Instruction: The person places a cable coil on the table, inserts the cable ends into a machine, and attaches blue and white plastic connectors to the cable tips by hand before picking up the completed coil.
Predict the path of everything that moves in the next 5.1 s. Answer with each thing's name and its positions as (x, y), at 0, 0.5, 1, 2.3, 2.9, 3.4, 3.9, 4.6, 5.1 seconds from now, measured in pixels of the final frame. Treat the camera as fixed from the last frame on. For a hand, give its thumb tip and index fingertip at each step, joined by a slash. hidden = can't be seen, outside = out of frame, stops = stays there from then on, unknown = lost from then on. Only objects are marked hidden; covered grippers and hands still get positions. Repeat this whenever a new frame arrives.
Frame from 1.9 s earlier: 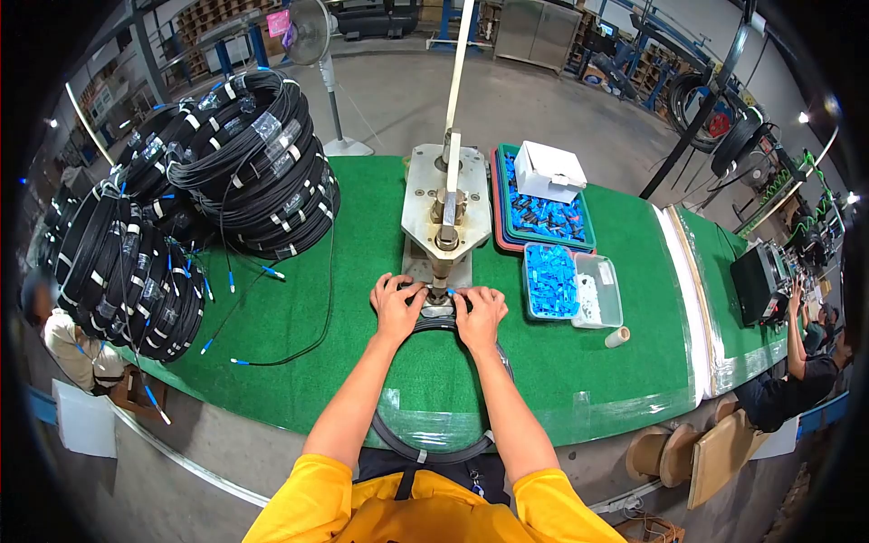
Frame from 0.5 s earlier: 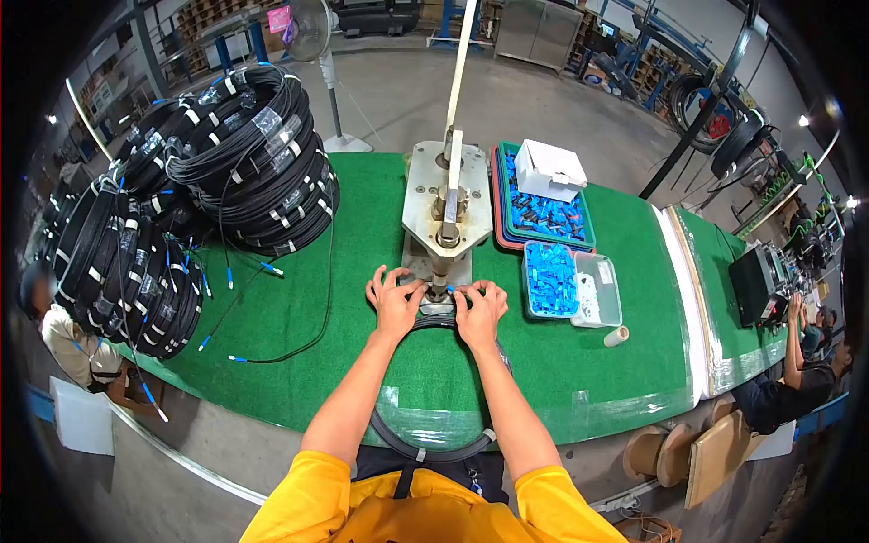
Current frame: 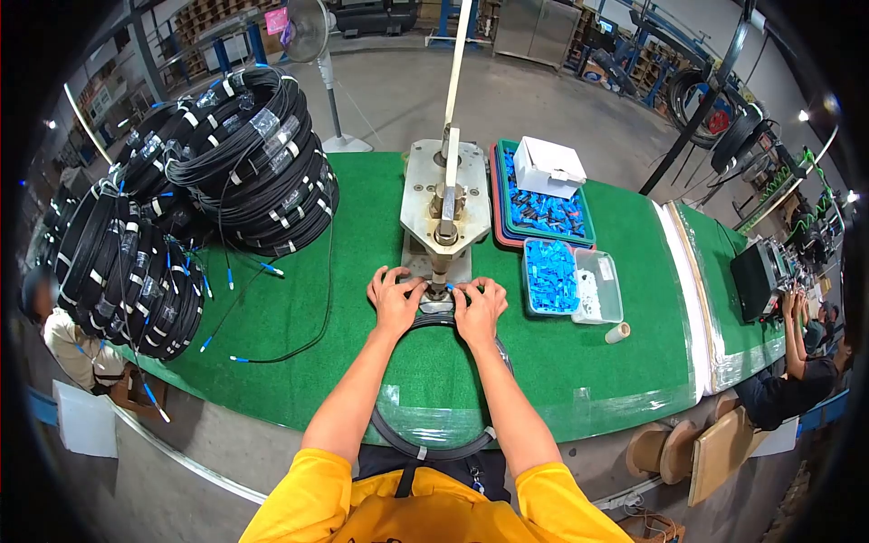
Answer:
coil of black cable: (439, 387) (436, 387) (438, 386) (464, 423) (497, 388) (501, 377) (513, 372) (512, 375) (511, 390)
small blue connector housing: hidden hidden hidden hidden hidden hidden hidden (568, 308) (564, 362)
left hand: (423, 287)/(422, 283) (424, 289)/(423, 281) (423, 288)/(422, 283) (483, 356)/(479, 346) (508, 322)/(508, 318) (547, 325)/(550, 323) (544, 320)/(543, 322) (546, 325)/(552, 319) (543, 370)/(551, 362)
right hand: (456, 293)/(458, 290) (461, 291)/(465, 285) (454, 292)/(458, 289) (512, 351)/(513, 350) (547, 337)/(548, 334) (544, 337)/(542, 334) (569, 313)/(575, 305) (567, 312)/(576, 308) (559, 367)/(565, 354)

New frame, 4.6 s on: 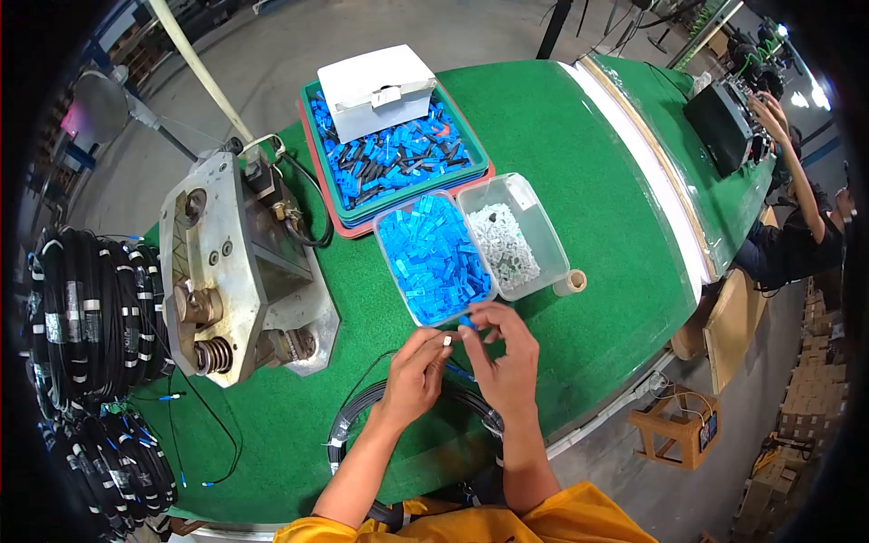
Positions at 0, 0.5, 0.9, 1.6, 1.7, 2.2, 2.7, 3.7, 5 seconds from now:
coil of black cable: (418, 452) (420, 481) (420, 487) (417, 492) (417, 490) stops
small blue connector housing: (466, 322) (472, 448) (473, 477) (474, 479) (471, 475) (457, 472) (456, 469) (456, 471) (442, 455)
left hand: (446, 348)/(452, 337) (456, 439)/(462, 427) (458, 456)/(464, 445) (458, 458)/(461, 448) (457, 456)/(460, 448) (447, 455)/(446, 454) (447, 455)/(446, 454) (446, 455)/(446, 453) (434, 447)/(438, 444)
right hand: (468, 328)/(479, 318) (467, 452)/(468, 442) (472, 478)/(470, 468) (468, 482)/(472, 472) (463, 479)/(477, 463) (454, 478)/(473, 454) (457, 475)/(473, 451) (454, 477)/(457, 467) (448, 463)/(445, 442)

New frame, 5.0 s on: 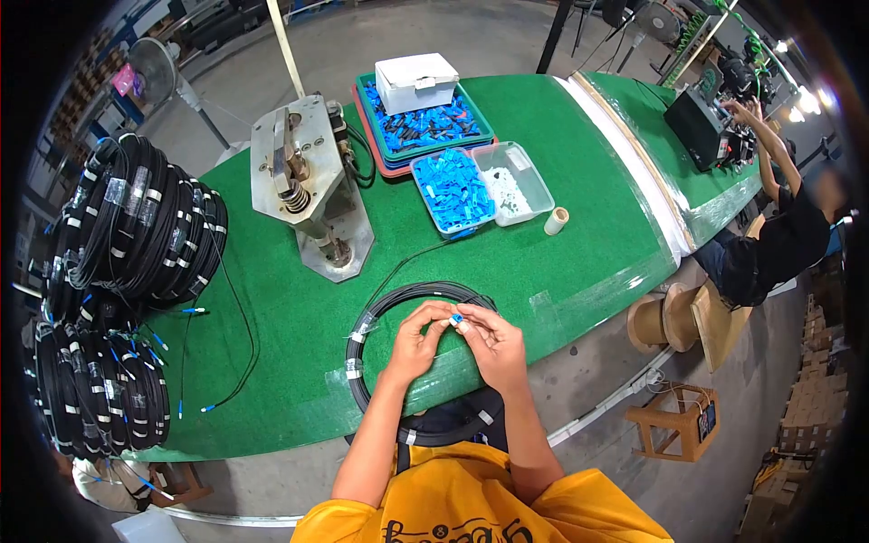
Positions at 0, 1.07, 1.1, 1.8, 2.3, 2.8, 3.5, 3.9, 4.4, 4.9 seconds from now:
small blue connector housing: (456, 319) (476, 311) (476, 311) (471, 300) (473, 293) (474, 290) (475, 287) (457, 285) (430, 294) (428, 302)
left hand: (449, 321)/(452, 319) (458, 319)/(459, 314) (458, 319)/(460, 314) (462, 314)/(459, 310) (462, 309)/(461, 304) (464, 308)/(463, 307) (468, 305)/(468, 306) (460, 294)/(460, 293) (434, 302)/(431, 292) (421, 306)/(422, 292)
right hand: (462, 327)/(459, 307) (478, 317)/(479, 301) (478, 317)/(479, 300) (472, 306)/(473, 294) (475, 300)/(476, 287) (474, 297)/(475, 289) (476, 292)/(478, 284) (473, 295)/(473, 283) (447, 303)/(448, 293) (448, 312)/(450, 304)

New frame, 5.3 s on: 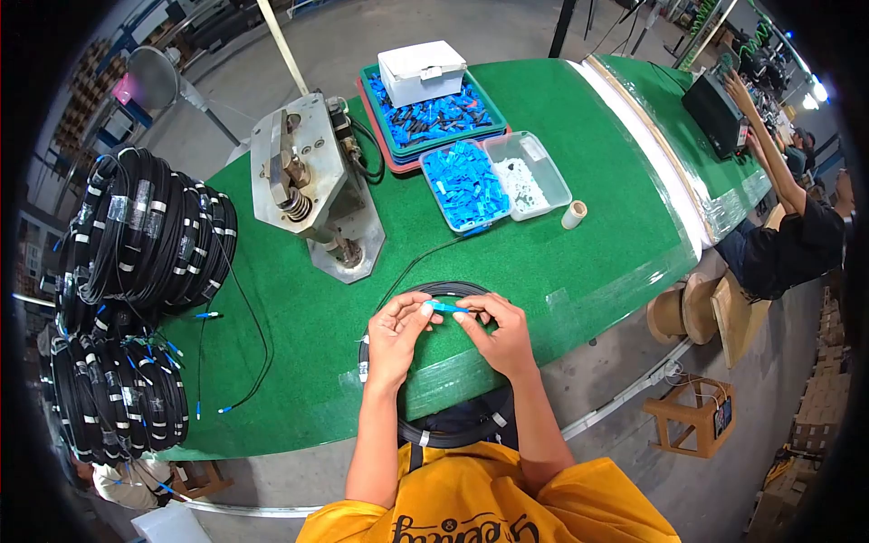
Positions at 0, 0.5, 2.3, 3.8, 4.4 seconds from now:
coil of black cable: (440, 364) (439, 360) (440, 360) (467, 313) (480, 280)
small blue connector housing: (439, 307) (440, 313) (443, 312) (520, 235) (518, 228)
left hand: (429, 309)/(429, 296) (433, 319)/(432, 306) (440, 318)/(438, 308) (519, 234)/(523, 229) (515, 229)/(517, 228)
right hand: (459, 317)/(462, 304) (458, 318)/(461, 310) (458, 317)/(459, 308) (512, 262)/(516, 250) (555, 208)/(548, 190)

